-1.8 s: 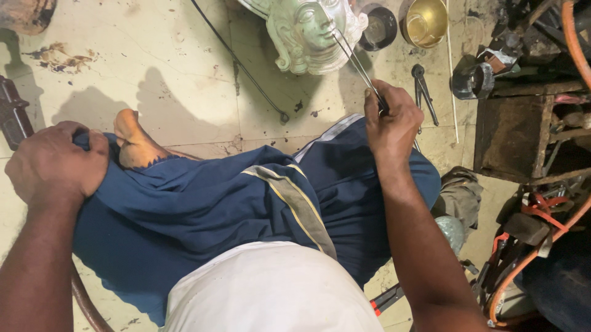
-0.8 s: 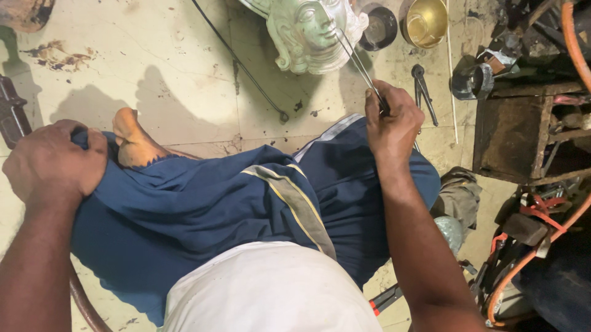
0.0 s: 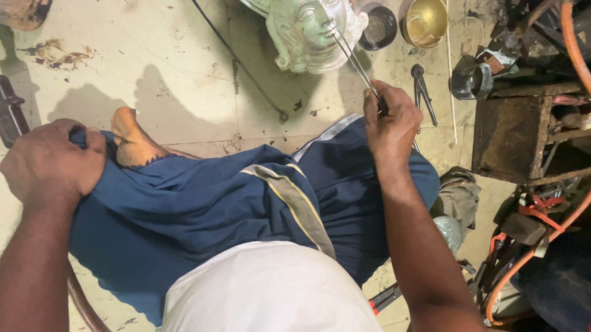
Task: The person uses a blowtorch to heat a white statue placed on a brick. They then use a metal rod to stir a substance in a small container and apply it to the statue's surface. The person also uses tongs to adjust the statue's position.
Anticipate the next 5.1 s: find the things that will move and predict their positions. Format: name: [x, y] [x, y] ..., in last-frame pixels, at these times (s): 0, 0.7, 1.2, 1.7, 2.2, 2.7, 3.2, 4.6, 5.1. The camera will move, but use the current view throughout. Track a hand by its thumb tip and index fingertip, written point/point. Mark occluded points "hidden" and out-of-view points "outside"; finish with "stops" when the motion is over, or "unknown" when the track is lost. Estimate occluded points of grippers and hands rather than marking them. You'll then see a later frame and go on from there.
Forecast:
long metal tweezers: [357, 66] [273, 140] [273, 133] [271, 130] [268, 134] [269, 134] [275, 131] [274, 144] [265, 147]
left hand: [92, 132]/[74, 129] [96, 136]/[81, 141] [99, 138]/[83, 137] [97, 132]/[81, 131] [93, 132]/[77, 130] [92, 132]/[78, 129] [94, 131]/[81, 134] [91, 140]/[72, 138] [79, 145]/[62, 140]
right hand: [369, 93]/[376, 83] [296, 155]/[295, 144] [288, 143]/[288, 131] [290, 145]/[290, 134] [293, 155]/[292, 142] [293, 154]/[292, 142] [292, 147]/[294, 137] [289, 152]/[288, 133] [287, 155]/[286, 139]

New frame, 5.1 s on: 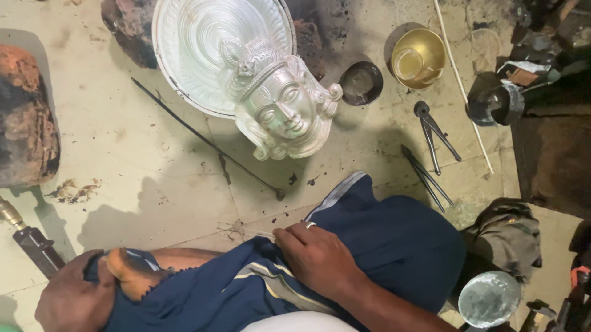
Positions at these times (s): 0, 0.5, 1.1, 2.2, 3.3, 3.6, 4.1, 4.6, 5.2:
long metal tweezers: [264, 235] [260, 230] [268, 246] [371, 161] stops
long thin white rod: [459, 78] [459, 78] [459, 78] [459, 78] [435, 5] [435, 6] outside [499, 27] [297, 226]
left hand: [106, 258]/[94, 254] [110, 254]/[97, 249] [105, 257]/[102, 255] [110, 246]/[100, 239] [113, 249]/[101, 241] [113, 247]/[100, 239] [111, 249]/[101, 245] [111, 251]/[104, 249] [101, 258]/[98, 251]
right hand: [282, 250]/[278, 234] [284, 240]/[280, 226] [304, 233]/[305, 217] [391, 154]/[394, 152] [473, 52]/[468, 62] [470, 52]/[465, 68] [468, 51]/[474, 44] [492, 140]/[490, 143] outside/[364, 325]

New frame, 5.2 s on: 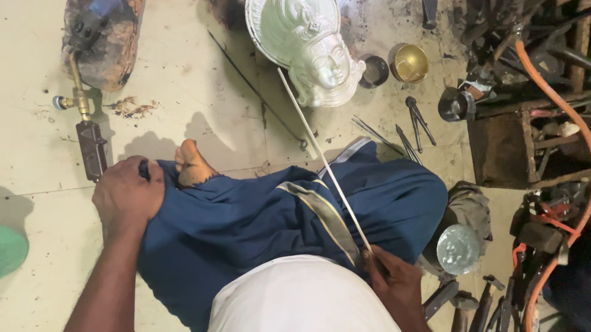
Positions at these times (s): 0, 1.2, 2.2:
right hand: [367, 257]/[371, 246] [357, 251]/[361, 241] [357, 250]/[361, 241]

